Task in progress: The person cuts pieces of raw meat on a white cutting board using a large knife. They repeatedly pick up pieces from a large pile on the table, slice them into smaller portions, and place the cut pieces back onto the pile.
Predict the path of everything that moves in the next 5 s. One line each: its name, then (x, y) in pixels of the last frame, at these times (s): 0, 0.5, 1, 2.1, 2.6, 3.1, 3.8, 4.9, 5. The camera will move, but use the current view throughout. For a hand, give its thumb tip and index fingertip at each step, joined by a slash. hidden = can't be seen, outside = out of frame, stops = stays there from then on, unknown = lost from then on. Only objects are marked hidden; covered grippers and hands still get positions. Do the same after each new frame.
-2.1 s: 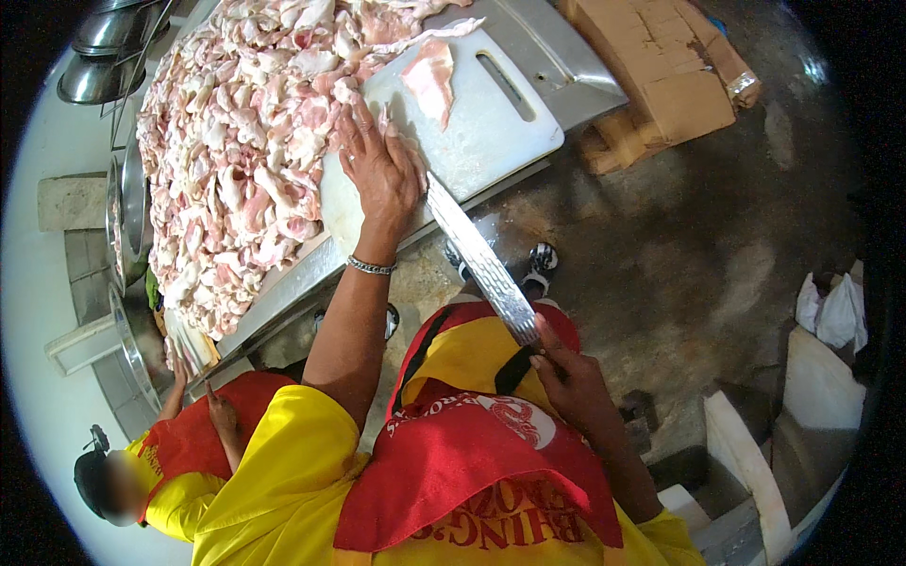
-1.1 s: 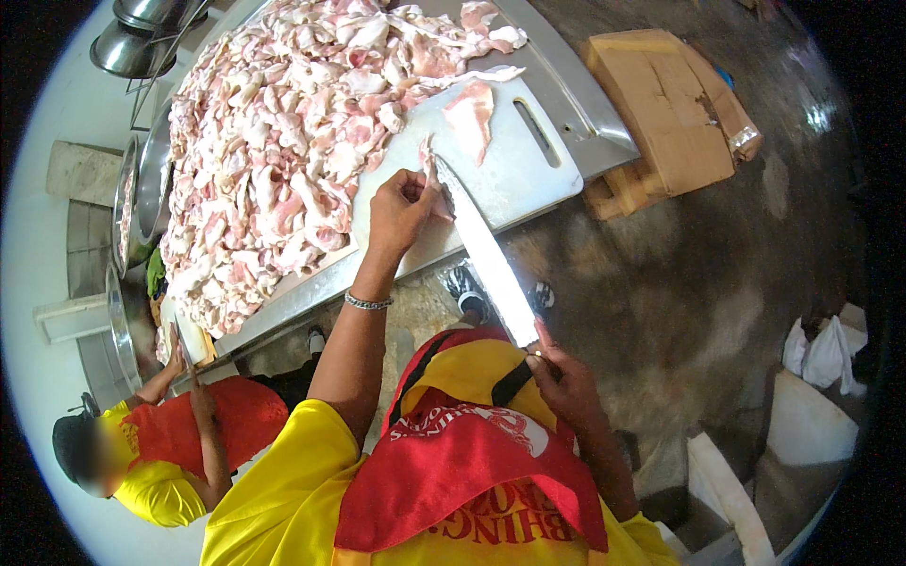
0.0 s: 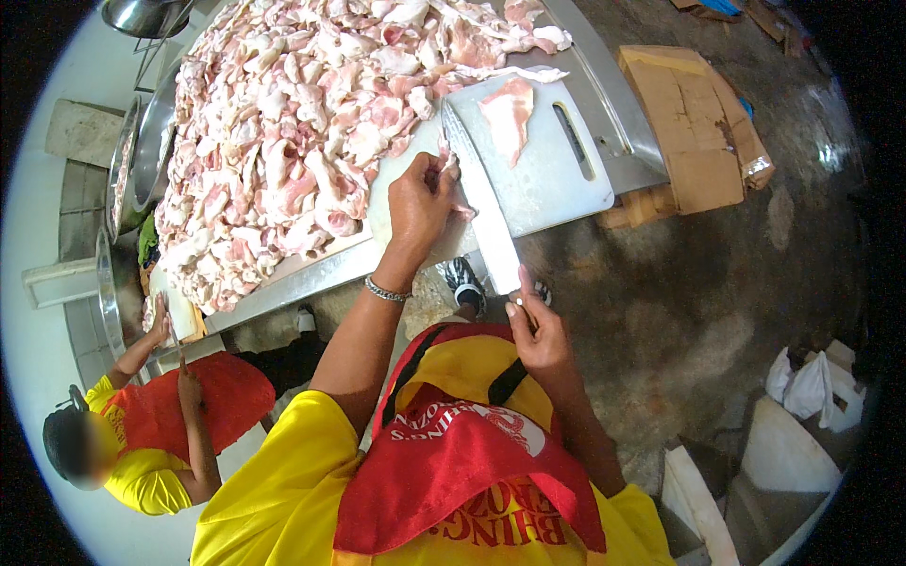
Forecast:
large knife: (488, 218) (500, 264) (534, 276) (485, 203) (488, 206) (592, 197) (637, 228) (509, 262) (503, 265)
left hand: (453, 172)/(440, 174) (450, 179)/(440, 167) (438, 175)/(446, 156) (435, 160)/(436, 156) (429, 158)/(424, 158) (455, 181)/(471, 145) (472, 152)/(469, 150) (436, 223)/(436, 208) (440, 207)/(440, 194)
right hand: (514, 311)/(522, 273) (532, 367)/(532, 349) (564, 385)/(574, 347) (516, 284)/(518, 253) (521, 290)/(524, 260) (605, 315)/(618, 274) (636, 344)/(650, 307) (551, 356)/(555, 317) (545, 360)/(542, 342)

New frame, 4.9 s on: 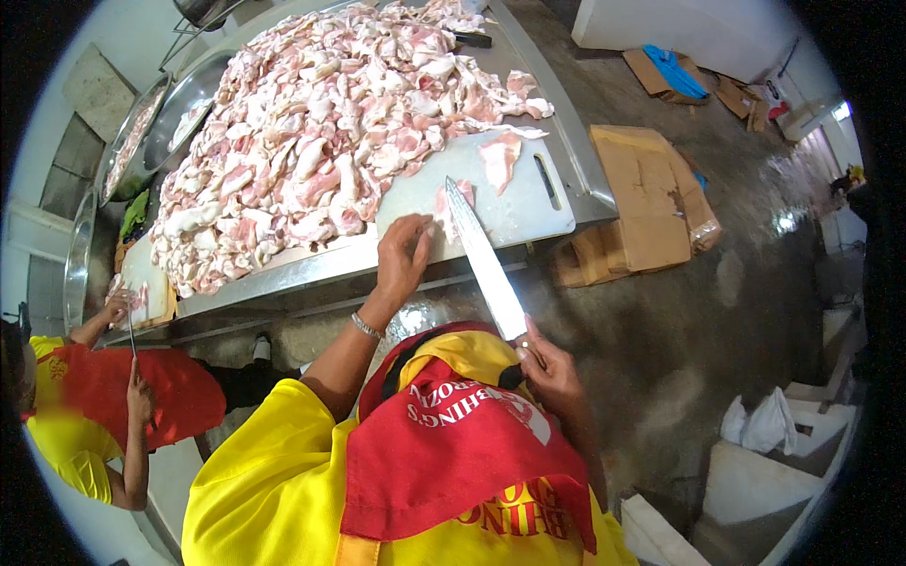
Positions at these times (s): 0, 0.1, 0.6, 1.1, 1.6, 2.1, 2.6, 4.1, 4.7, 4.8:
large knife: (488, 272) (483, 275) (474, 250) (471, 251) (462, 247) (461, 246) (477, 282) (475, 282) (527, 266) (535, 262)
small piece of fatty raw meat: (447, 209) (449, 211) (453, 204) (469, 203) (463, 205) stops
left hand: (432, 234)/(433, 223) (436, 223)/(437, 213) (445, 224)/(444, 219) (455, 205)/(444, 171) (447, 206)/(436, 173) (446, 207)/(435, 173) (446, 203)/(437, 170) (422, 218)/(422, 209) (449, 220)/(435, 200) (458, 220)/(442, 202)
right hand: (522, 353)/(525, 323) (517, 357)/(513, 345) (494, 334)/(505, 306) (486, 331)/(495, 306) (477, 320)/(472, 315) (474, 318)/(469, 321) (509, 359)/(505, 344) (510, 368)/(512, 343) (529, 356)/(538, 328) (535, 355)/(544, 327)

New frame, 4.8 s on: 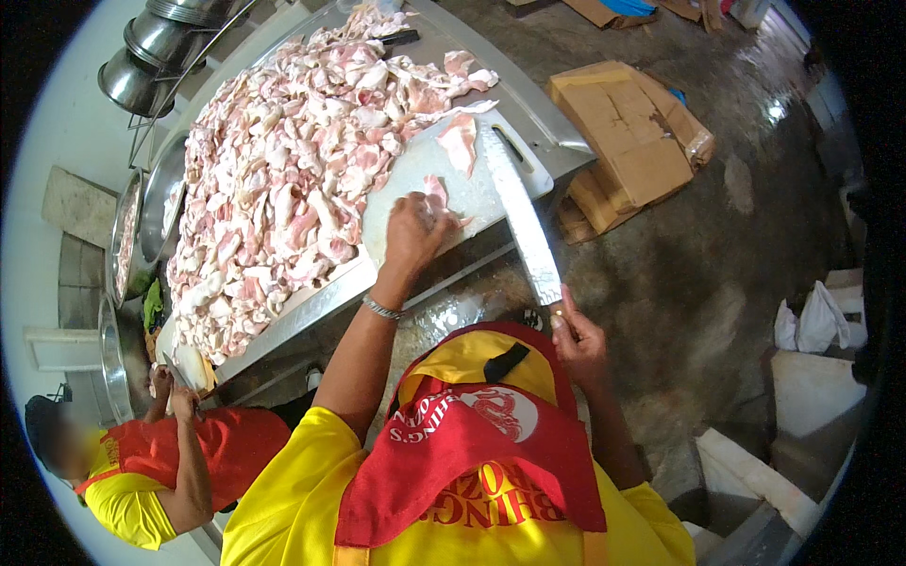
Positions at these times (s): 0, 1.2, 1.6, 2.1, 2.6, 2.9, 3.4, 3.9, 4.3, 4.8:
large knife: (525, 231) (562, 213) (528, 238) (493, 232) (491, 228) (490, 222) (492, 215) (475, 237) (487, 238) (474, 252)
left hand: (440, 214)/(419, 202) (435, 201)/(419, 193) (427, 208)/(407, 193) (421, 182)/(408, 178) (424, 196)/(407, 175) (454, 233)/(439, 201) (458, 246)/(449, 217) (419, 206)/(399, 182) (414, 205)/(398, 184) (433, 211)/(408, 186)
right hand: (552, 323)/(555, 292) (581, 300)/(587, 270) (571, 318)/(575, 284) (543, 302)/(541, 272) (543, 293)/(539, 260) (541, 292)/(537, 259) (538, 289)/(537, 260) (526, 305)/(521, 275) (532, 323)/(530, 296) (527, 328)/(523, 301)

